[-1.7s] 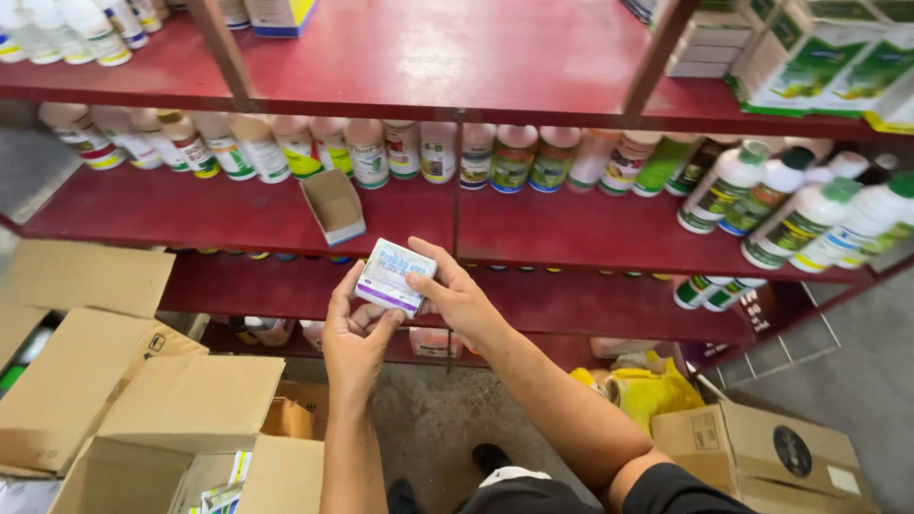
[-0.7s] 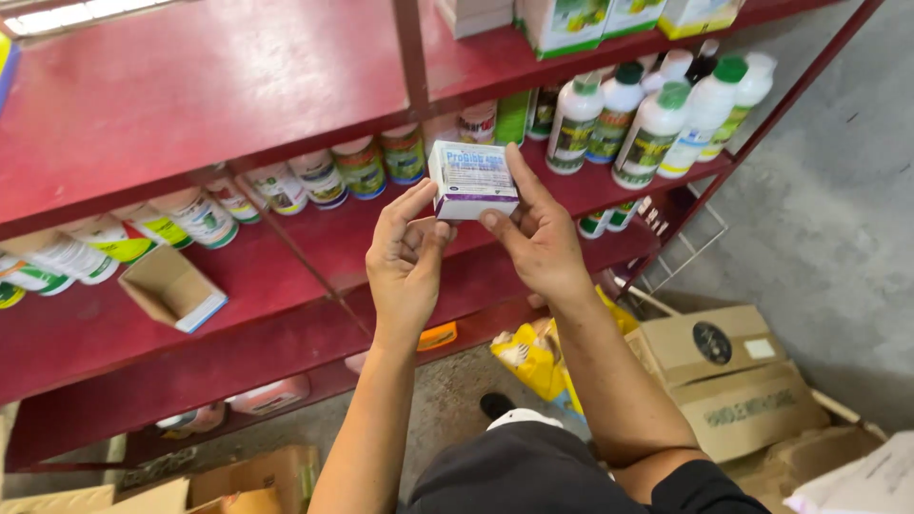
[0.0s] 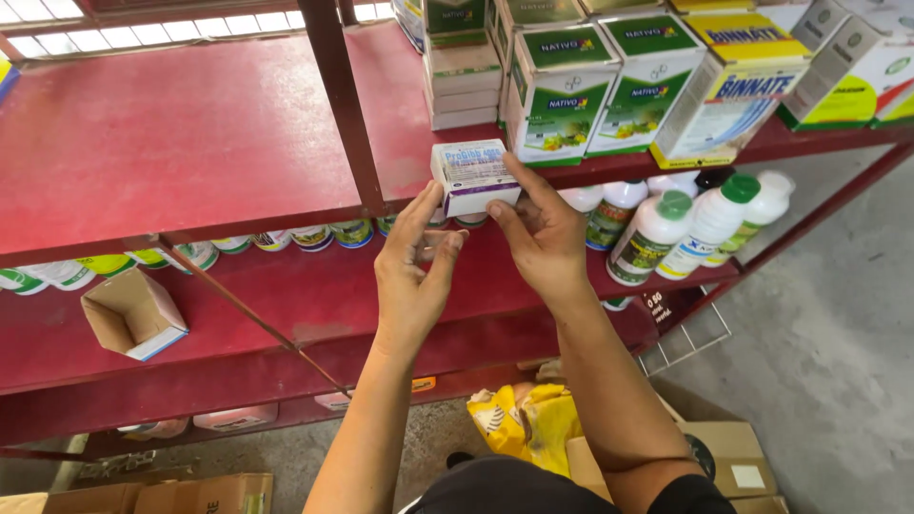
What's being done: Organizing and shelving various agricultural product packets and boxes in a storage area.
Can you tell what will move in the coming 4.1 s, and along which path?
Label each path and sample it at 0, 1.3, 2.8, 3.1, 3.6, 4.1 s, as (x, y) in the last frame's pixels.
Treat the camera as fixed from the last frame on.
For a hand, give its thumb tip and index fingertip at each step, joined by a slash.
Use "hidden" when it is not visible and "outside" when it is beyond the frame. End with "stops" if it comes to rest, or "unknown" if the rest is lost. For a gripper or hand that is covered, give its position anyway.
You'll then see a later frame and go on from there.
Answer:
white and purple ProGibb box: (476, 177) (459, 142) hidden hidden hidden hidden
left hand: (455, 235)/(434, 183) (463, 215)/(421, 158) outside outside outside outside
right hand: (492, 207)/(509, 154) (494, 186)/(498, 159) outside outside outside outside

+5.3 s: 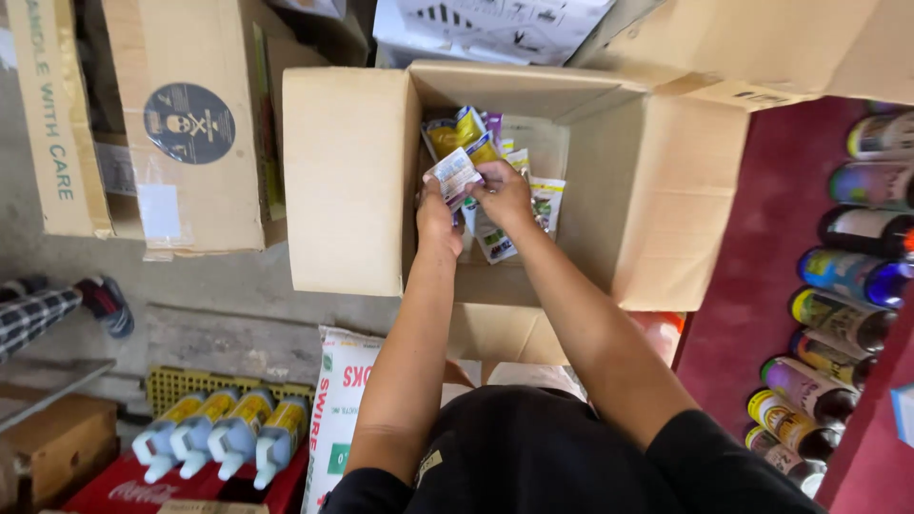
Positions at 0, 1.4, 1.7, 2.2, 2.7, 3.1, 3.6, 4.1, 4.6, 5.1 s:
white and purple ProGibb box: (454, 176) outside outside outside outside outside outside outside outside hidden
left hand: (428, 177)/(445, 174) outside outside outside outside outside outside outside outside outside
right hand: (466, 188)/(476, 172) outside outside outside outside outside outside outside outside outside

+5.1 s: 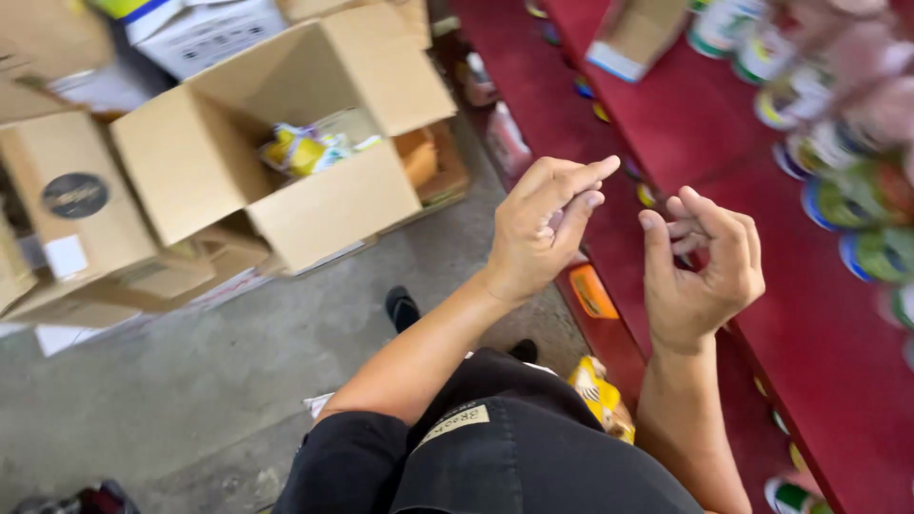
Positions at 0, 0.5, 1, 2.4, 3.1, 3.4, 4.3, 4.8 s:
white and purple ProGibb box: hidden (162, 225) hidden (274, 188) (169, 112) (278, 61) (480, 62) (685, 112)
left hand: (595, 197)/(609, 159) (281, 168)/(260, 137) (174, 170)/(150, 150) (254, 183)/(271, 182) (153, 143)/(155, 135) (260, 98)/(257, 76) (428, 81)/(434, 50) (627, 145)/(629, 89)
right hand: (646, 209)/(686, 195) (356, 176)/(351, 151) (243, 159)/(227, 132) (288, 180)/(296, 178) (202, 123)/(214, 115) (311, 81)/(323, 73) (513, 89)/(520, 78) (710, 170)/(738, 146)

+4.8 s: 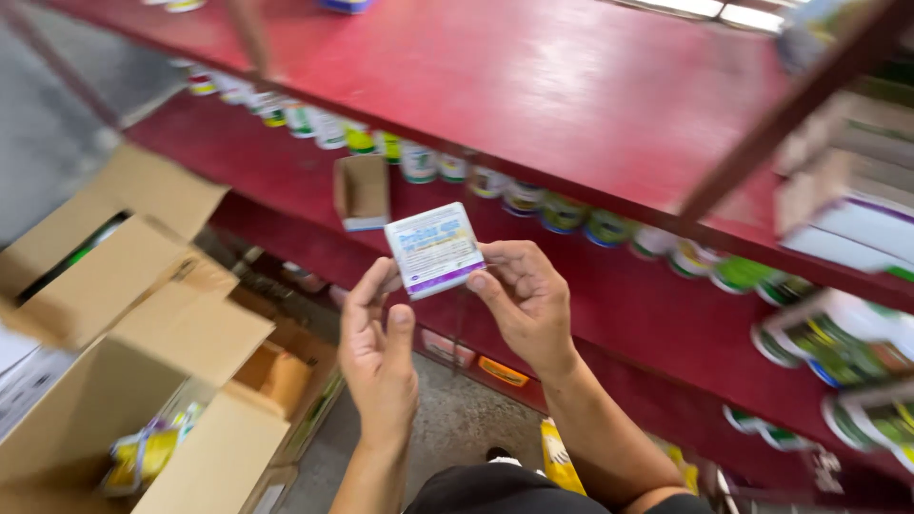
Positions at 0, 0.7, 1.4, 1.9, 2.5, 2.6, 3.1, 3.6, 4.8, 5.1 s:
white and purple ProGibb box: (434, 250) (847, 269) outside outside stops
left hand: (407, 304)/(386, 265) (798, 333)/(806, 265) (888, 263)/(895, 190) (834, 303)/(840, 218) (820, 306)/(816, 225) (820, 306)/(819, 223) (653, 273)/(660, 220) (368, 330)/(308, 293) outside outside
right hand: (477, 273)/(479, 249) (839, 333)/(896, 308) outside (898, 288)/outside (852, 274)/(887, 249) (849, 274)/(885, 252) (692, 273)/(725, 244) (431, 291)/(432, 264) outside/(55, 495) (153, 513)/(147, 484)

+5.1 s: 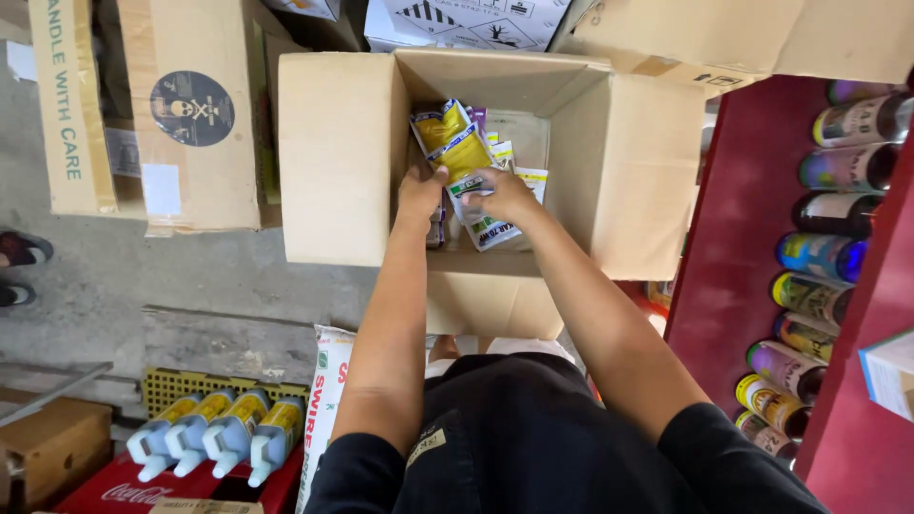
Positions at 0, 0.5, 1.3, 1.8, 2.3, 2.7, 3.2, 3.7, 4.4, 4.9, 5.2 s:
white and purple ProGibb box: hidden (445, 175) (468, 159) (622, 206) outside outside outside outside hidden hidden hidden
left hand: (443, 167)/(414, 164) (453, 160)/(448, 169) (450, 165)/(441, 150) (576, 200)/(567, 166) (889, 477)/outside outside outside outside unknown
right hand: (464, 200)/(478, 168) (461, 179)/(462, 178) (490, 202)/(495, 174) (663, 242)/(679, 191) outside outside outside outside unknown

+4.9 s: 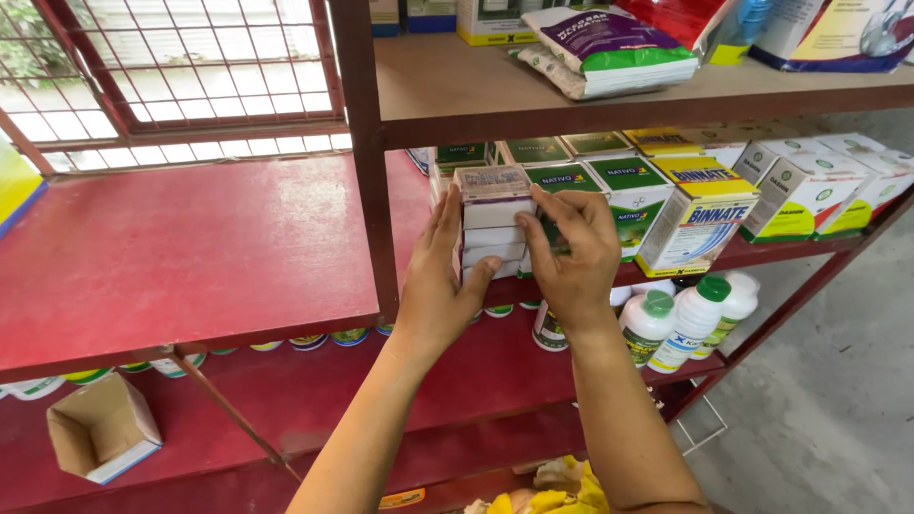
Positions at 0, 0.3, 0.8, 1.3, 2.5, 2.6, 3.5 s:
left hand: (494, 262)/(449, 185) (493, 256)/(449, 203) (492, 267)/(457, 215) (410, 331)/(405, 304) outside outside outside
right hand: (520, 217)/(534, 186) (525, 218)/(544, 191) (514, 277)/(534, 252) (448, 329)/(460, 303) outside outside outside

